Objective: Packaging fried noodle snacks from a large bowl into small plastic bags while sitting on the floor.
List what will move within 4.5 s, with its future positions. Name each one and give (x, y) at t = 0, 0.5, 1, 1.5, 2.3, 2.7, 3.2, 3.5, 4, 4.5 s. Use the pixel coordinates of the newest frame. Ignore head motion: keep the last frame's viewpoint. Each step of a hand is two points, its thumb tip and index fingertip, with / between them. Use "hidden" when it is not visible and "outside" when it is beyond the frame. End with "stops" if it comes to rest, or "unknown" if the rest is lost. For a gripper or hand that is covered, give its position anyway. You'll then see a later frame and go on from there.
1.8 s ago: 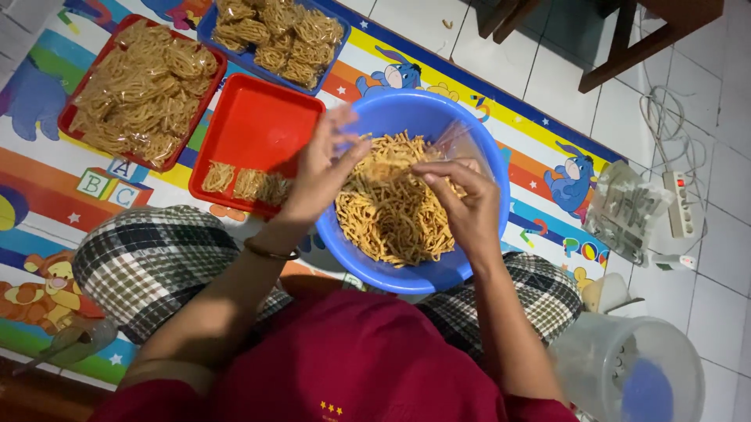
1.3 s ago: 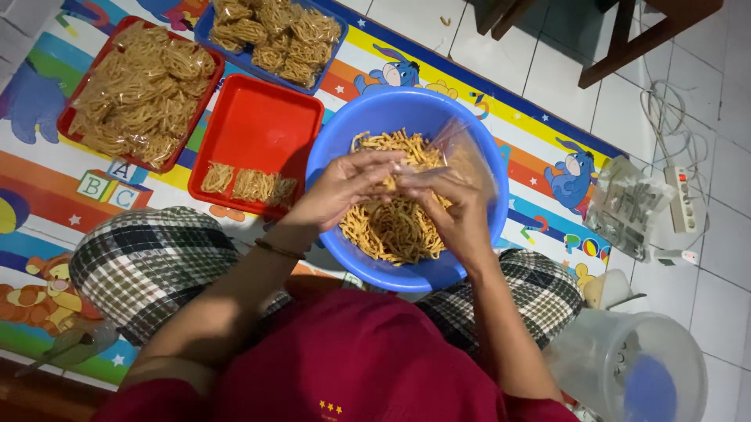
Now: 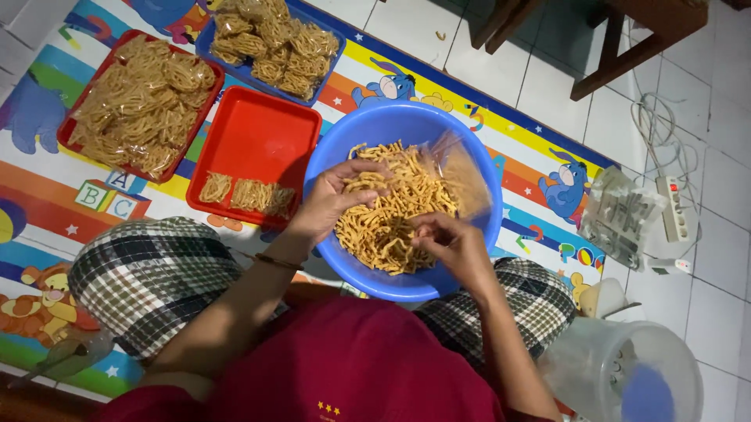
small clear plastic snack bag: (381, 179) (382, 184) (393, 201) (395, 206) (394, 204) (395, 204) (398, 208) (388, 203) (385, 188) (390, 186)
left hand: (376, 194)/(380, 162) (376, 196)/(382, 164) (386, 213)/(397, 182) (390, 220)/(402, 190) (394, 216)/(402, 185) (396, 216)/(403, 186) (397, 221)/(407, 190) (388, 210)/(397, 190) (362, 169)/(386, 163) (385, 208)/(386, 174)
right hand: (413, 246)/(413, 227) (429, 239)/(426, 233) (455, 190)/(460, 184) (450, 184)/(455, 177) (413, 204)/(417, 196) (427, 208)/(429, 193) (429, 204)/(429, 196) (411, 202)/(408, 195) (413, 237)/(420, 230) (432, 235)/(432, 229)

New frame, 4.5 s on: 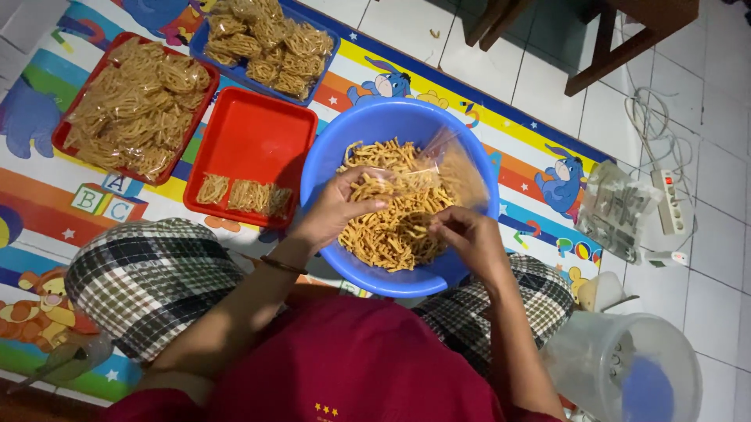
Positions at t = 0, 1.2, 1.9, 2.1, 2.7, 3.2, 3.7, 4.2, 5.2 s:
small clear plastic snack bag: (387, 184) (390, 196) (393, 199) (392, 201) (394, 197) (392, 208) (393, 201) (385, 183) (386, 195)
left hand: (383, 206)/(384, 173) (394, 215)/(400, 178) (390, 218)/(397, 185) (393, 221)/(401, 189) (392, 213)/(399, 181) (398, 223)/(407, 195) (378, 197)/(389, 184) (381, 201)/(384, 166) (386, 211)/(391, 180)
right hand: (430, 233)/(430, 227) (428, 199)/(420, 177) (413, 200)/(417, 185) (418, 190)/(424, 189) (467, 184)/(476, 176) (417, 205)/(425, 190) (412, 215)/(419, 180) (418, 228)/(416, 230) (418, 193)/(412, 186)

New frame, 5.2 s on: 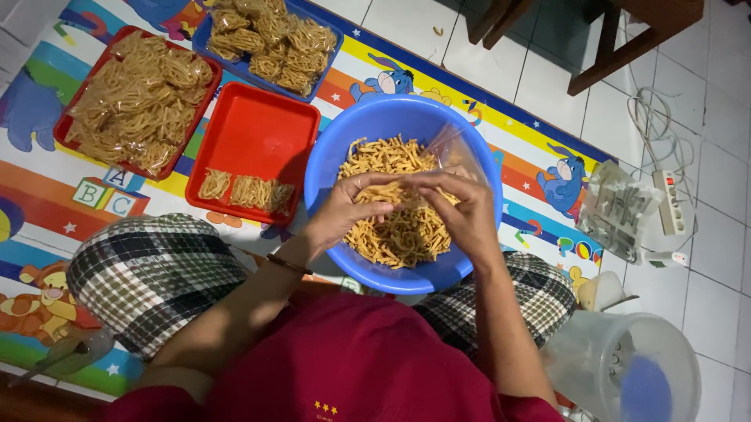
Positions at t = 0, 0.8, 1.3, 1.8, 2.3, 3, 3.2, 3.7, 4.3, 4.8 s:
small clear plastic snack bag: (388, 193) (381, 180) (392, 194) (393, 196) (379, 178) (375, 169) (368, 163) (376, 171) (362, 157) (378, 172)
left hand: (388, 209)/(393, 178) (381, 200)/(380, 166) (391, 215)/(394, 177) (393, 216)/(398, 182) (378, 195)/(379, 165) (376, 186)/(371, 148) (363, 180)/(363, 147) (373, 191)/(378, 145) (362, 174)/(355, 148) (374, 197)/(370, 157)
right hand: (420, 192)/(414, 184) (420, 230)/(414, 224) (454, 189)/(463, 178) (422, 194)/(422, 182) (441, 176)/(432, 167) (395, 219)/(398, 208) (394, 217)/(399, 205) (412, 214)/(411, 204) (389, 206)/(392, 193) (465, 180)/(467, 169)

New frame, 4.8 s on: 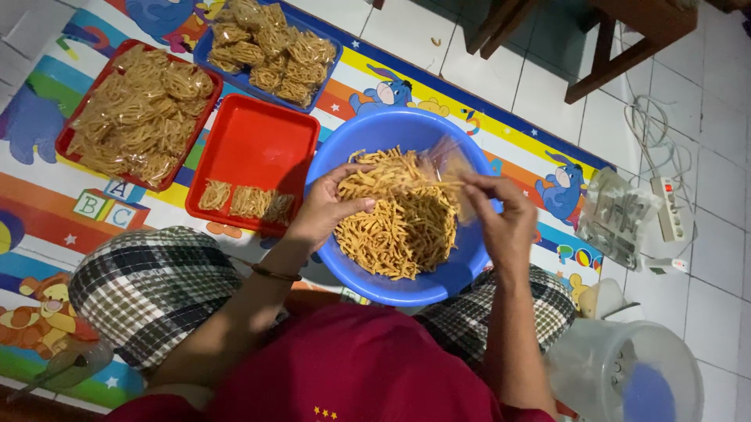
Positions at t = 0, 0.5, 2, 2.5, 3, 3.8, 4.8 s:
fried noodle stick: (446, 184) (468, 173) hidden hidden hidden hidden hidden
left hand: (375, 206)/(370, 166) (382, 214)/(383, 172) (374, 193)/(371, 169) (379, 203)/(376, 162) (385, 212)/(385, 171) stops
right hand: (464, 188)/(466, 178) (490, 175)/(495, 168) (415, 210)/(411, 204) (430, 200)/(426, 195) (435, 177)/(439, 169) (429, 180)/(424, 170) (451, 186)/(453, 176)

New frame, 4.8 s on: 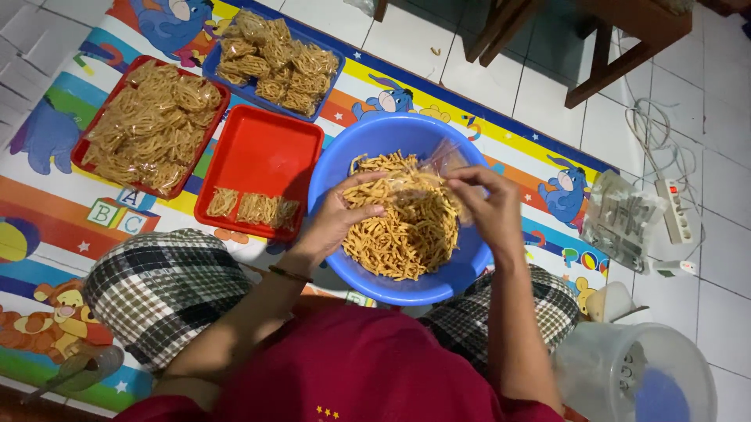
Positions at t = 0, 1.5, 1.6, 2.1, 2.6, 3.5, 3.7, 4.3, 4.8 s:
small clear plastic snack bag: (383, 189) (374, 184) (375, 185) (375, 197) (371, 183) (385, 201) (390, 201) (387, 206) (385, 203)
fried noodle stick: hidden (440, 176) (444, 170) (390, 181) hidden hidden hidden hidden hidden
left hand: (382, 212)/(379, 170) (374, 202)/(368, 167) (376, 203)/(370, 168) (384, 214)/(382, 181) (373, 204)/(367, 173) (389, 222)/(383, 185) (392, 226)/(388, 189) (390, 225)/(385, 188) (396, 223)/(392, 189)
right hand: (446, 186)/(448, 176) (451, 186)/(454, 179) (454, 180)/(461, 173) (396, 190)/(400, 180) (427, 198)/(425, 191) (465, 181)/(470, 169) (448, 187)/(453, 173) (423, 189)/(430, 182) (415, 196)/(426, 185)

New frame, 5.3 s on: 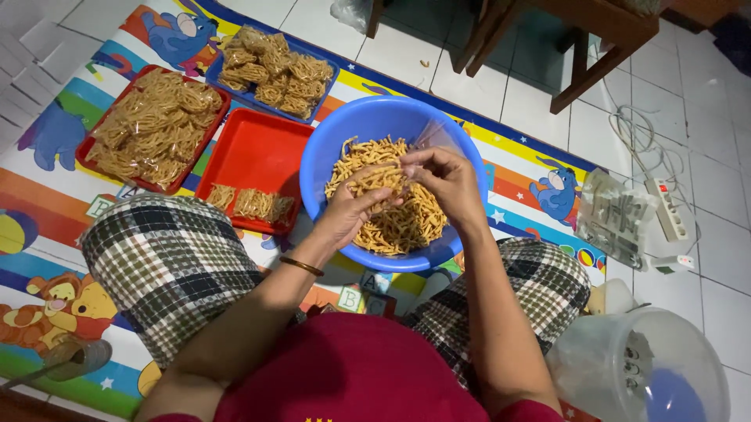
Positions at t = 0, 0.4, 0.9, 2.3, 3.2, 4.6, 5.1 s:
small clear plastic snack bag: (380, 182) (371, 171) (365, 161) (374, 185) (378, 173) (369, 157) (372, 157)
left hand: (388, 192)/(386, 166) (373, 181)/(372, 161) (344, 160)/(347, 154) (346, 162)/(374, 169) (290, 191)/(265, 247) (354, 157)/(360, 144) (352, 155)/(356, 139)
right hand: (395, 173)/(399, 157) (421, 153)/(400, 145) (406, 202)/(409, 192) (403, 173)/(407, 157) (407, 166)/(410, 141) (445, 165)/(435, 150) (423, 210)/(429, 198)

